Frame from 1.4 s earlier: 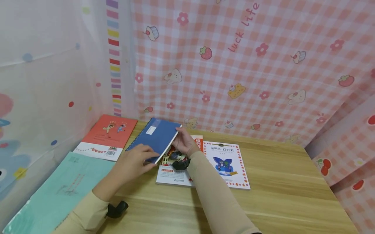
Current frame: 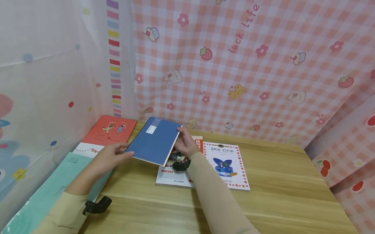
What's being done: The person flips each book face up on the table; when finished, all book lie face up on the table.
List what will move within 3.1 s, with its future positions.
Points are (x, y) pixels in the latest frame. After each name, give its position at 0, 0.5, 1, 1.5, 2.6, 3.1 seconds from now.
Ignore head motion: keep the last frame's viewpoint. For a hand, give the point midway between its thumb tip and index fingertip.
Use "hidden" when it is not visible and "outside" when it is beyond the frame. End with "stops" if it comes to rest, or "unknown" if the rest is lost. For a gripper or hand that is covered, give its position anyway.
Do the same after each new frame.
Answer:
blue spiral notebook: (154, 140) (153, 142) (149, 143) (145, 147) (143, 151) (144, 152)
left hand: (135, 147) (131, 149) (128, 151) (124, 152) (124, 159) (126, 160)
right hand: (176, 127) (173, 127) (172, 127) (170, 128) (171, 126) (165, 130)

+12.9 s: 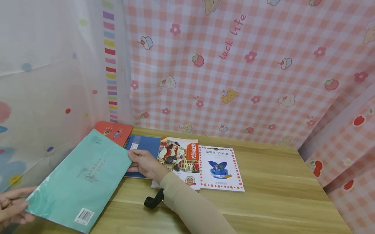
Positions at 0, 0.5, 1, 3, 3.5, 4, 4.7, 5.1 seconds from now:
teal paperback book: (84, 179) (85, 178) (83, 176) (81, 177) (81, 176) (84, 174) (91, 171) (95, 171)
right hand: (127, 151) (129, 152) (129, 154) (129, 155) (128, 154) (131, 152) (136, 149) (135, 150)

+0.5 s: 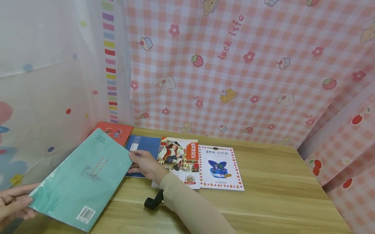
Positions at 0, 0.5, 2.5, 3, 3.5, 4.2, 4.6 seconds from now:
teal paperback book: (86, 177) (84, 176) (82, 177) (81, 176) (85, 173) (91, 171) (95, 171)

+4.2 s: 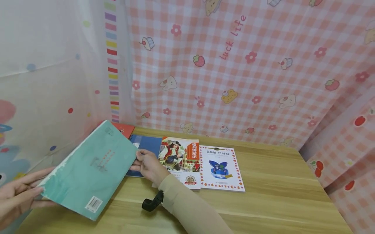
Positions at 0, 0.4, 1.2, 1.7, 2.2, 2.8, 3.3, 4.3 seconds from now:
teal paperback book: (93, 170) (97, 170) (96, 171) (98, 177) (99, 182) (101, 183) stops
left hand: (57, 174) (68, 175) (74, 171) (69, 176) (69, 177) (73, 175) (75, 176) (76, 179)
right hand: (137, 149) (136, 149) (132, 147) (128, 149) (129, 148) (130, 140) (129, 134) (129, 134)

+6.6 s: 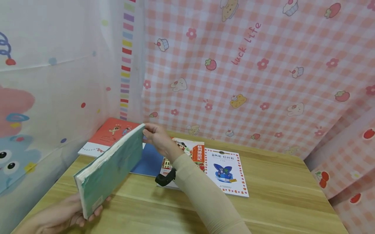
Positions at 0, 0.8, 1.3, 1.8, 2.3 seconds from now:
left hand: (106, 191) (100, 189) (96, 186) (88, 181) (87, 182)
right hand: (141, 129) (144, 128) (146, 128) (147, 130) (148, 133)

